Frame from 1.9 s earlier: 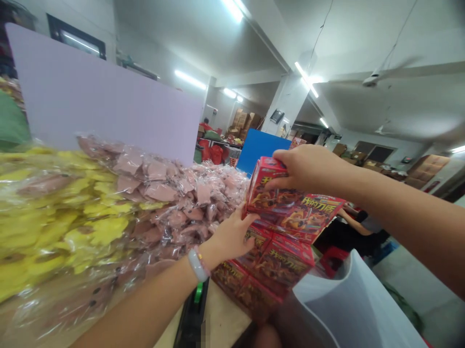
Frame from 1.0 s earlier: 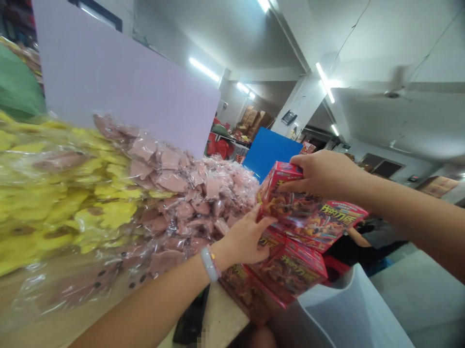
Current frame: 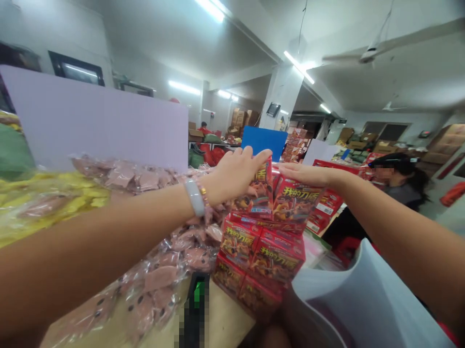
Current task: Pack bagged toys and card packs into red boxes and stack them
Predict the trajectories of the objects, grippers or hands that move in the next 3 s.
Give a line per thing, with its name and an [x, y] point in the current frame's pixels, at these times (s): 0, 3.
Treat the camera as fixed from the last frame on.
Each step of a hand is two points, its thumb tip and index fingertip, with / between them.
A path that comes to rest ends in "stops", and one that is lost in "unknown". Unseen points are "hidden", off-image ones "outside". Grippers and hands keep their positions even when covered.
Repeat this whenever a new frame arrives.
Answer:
right hand: [277, 170]/[267, 166] outside

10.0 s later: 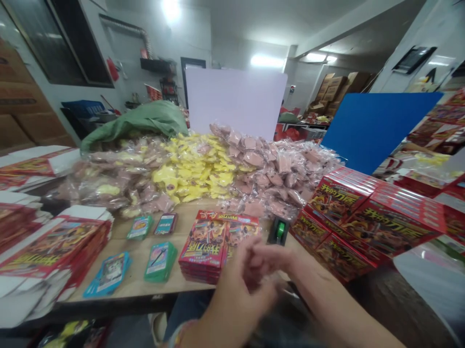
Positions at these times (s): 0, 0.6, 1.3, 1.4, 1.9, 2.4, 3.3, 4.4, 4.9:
clear plastic bag: [280, 304] [248, 266] [245, 271] [250, 270] [248, 285] [256, 287] [247, 288] hidden hidden
left hand: [286, 290]/[266, 243] [218, 241]/[217, 226] [229, 241]/[231, 252] [237, 245]/[240, 252] [242, 247]/[247, 262] [235, 253]/[250, 255] [233, 246]/[246, 240] unknown
right hand: [283, 249]/[262, 266] [233, 225]/[245, 240] [247, 232]/[256, 248] [251, 236]/[246, 235] [249, 243]/[248, 247] [264, 236]/[255, 234] [259, 236]/[254, 237] unknown

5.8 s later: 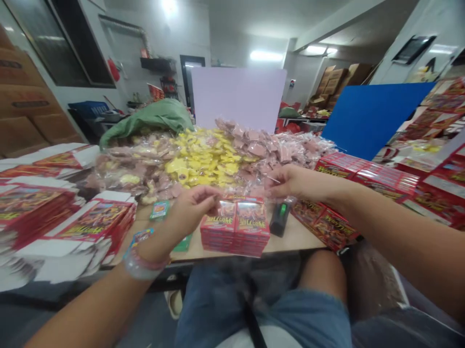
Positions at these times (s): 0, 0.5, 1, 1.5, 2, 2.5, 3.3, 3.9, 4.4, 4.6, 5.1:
clear plastic bag: [243, 242] [237, 216] [235, 209] [235, 207] [236, 207] [236, 206] [236, 203] [236, 206] stops
left hand: [223, 201]/[222, 198] [216, 189]/[214, 193] [217, 190]/[214, 193] [214, 193]/[212, 196] [217, 191]/[211, 196] [217, 190]/[211, 195] [214, 187]/[212, 192] [214, 192]/[212, 196] stops
right hand: [265, 196]/[273, 198] [256, 194]/[262, 196] [260, 191]/[262, 199] [258, 190]/[263, 200] [259, 191]/[264, 199] [257, 189]/[265, 198] [267, 192]/[269, 198] [259, 191]/[264, 200] stops

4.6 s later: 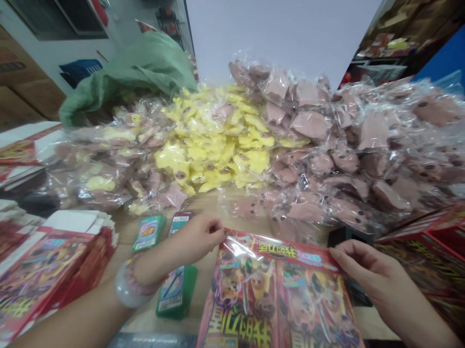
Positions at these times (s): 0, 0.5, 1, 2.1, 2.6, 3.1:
bundle of red toy boxes: [278, 294] [278, 294] [278, 307] outside [280, 303] [280, 303]
clear plastic bag: [278, 289] [278, 290] [278, 306] outside [307, 290] [273, 275]
left hand: [226, 233]/[220, 243] [223, 234]/[221, 243] [239, 243]/[242, 216] [254, 322]/outside unknown
right hand: [331, 250]/[340, 266] [334, 250]/[343, 268] [326, 254]/[331, 233] unknown

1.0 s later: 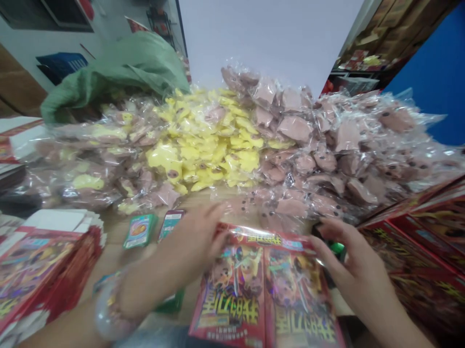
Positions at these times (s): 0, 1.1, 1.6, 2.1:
bundle of red toy boxes: [264, 288] outside [267, 287] [267, 287]
clear plastic bag: [264, 285] outside [290, 272] [260, 259]
left hand: [231, 233]/[233, 210] [243, 301]/[225, 337] unknown

